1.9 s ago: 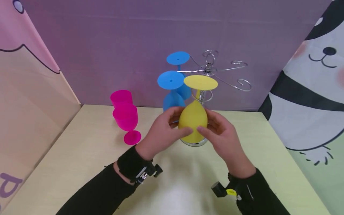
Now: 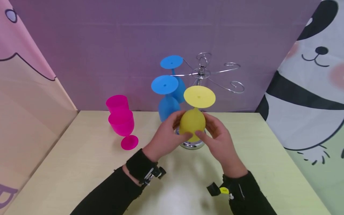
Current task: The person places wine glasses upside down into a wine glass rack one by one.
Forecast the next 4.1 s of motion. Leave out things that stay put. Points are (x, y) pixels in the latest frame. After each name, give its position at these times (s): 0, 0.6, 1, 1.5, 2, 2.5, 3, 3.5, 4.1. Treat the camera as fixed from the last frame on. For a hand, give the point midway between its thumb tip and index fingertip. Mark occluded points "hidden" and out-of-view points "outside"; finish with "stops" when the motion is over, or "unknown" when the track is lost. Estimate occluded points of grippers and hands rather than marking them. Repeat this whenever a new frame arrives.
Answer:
left hand: (189, 122) (186, 124) (179, 133) (164, 136) (153, 132) (144, 126) (122, 119) (122, 120) (116, 120)
right hand: (200, 122) (201, 123) (206, 126) (207, 128) (214, 128) (213, 130) (218, 129) (244, 116) (245, 97)

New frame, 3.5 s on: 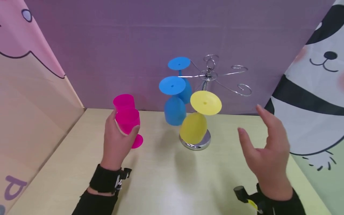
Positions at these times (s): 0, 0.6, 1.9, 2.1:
right hand: (251, 119) (252, 100) (245, 92) (245, 92)

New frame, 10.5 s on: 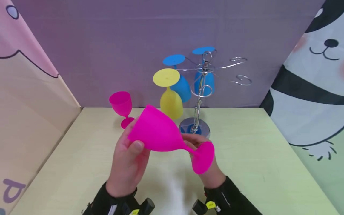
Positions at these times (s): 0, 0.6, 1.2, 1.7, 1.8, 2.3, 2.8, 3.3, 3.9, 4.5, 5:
pink plastic wine glass: (164, 134) (169, 130) (173, 130) (178, 132) (179, 133) (183, 134) (183, 135) (184, 135) (190, 133) (206, 136) (202, 142)
left hand: (145, 126) (147, 125) (155, 128) (161, 131) (162, 132) (167, 134) stops
right hand: (183, 137) (188, 138) (200, 131) (208, 128) (209, 128) (214, 126) (215, 127) (214, 127) (221, 124) (234, 118) (230, 121)

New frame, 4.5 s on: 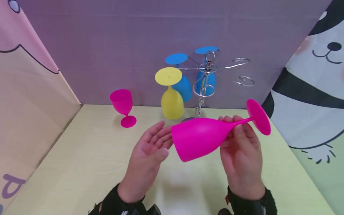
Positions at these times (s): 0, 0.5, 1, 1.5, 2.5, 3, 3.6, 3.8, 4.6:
pink plastic wine glass: (207, 136) (204, 142) (195, 153) (195, 154) (193, 158) (192, 158) (182, 145) (176, 139) (179, 136)
left hand: (167, 133) (169, 135) (178, 145) (187, 154) (190, 162) (190, 162) (179, 149) (174, 143) (174, 141)
right hand: (236, 118) (232, 122) (209, 133) (206, 137) (201, 139) (201, 138) (198, 136) (192, 138) (186, 139)

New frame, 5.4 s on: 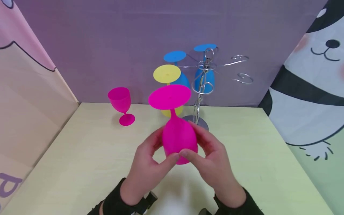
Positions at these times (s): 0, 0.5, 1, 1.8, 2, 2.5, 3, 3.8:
pink plastic wine glass: (178, 131) (178, 132) (180, 132) (208, 116) (211, 113) (212, 109) (205, 105) (196, 108)
left hand: (177, 137) (174, 137) (177, 136) (205, 122) (208, 120) (208, 115) (203, 109) (194, 113)
right hand: (186, 134) (185, 134) (187, 135) (214, 122) (217, 118) (218, 112) (210, 107) (203, 110)

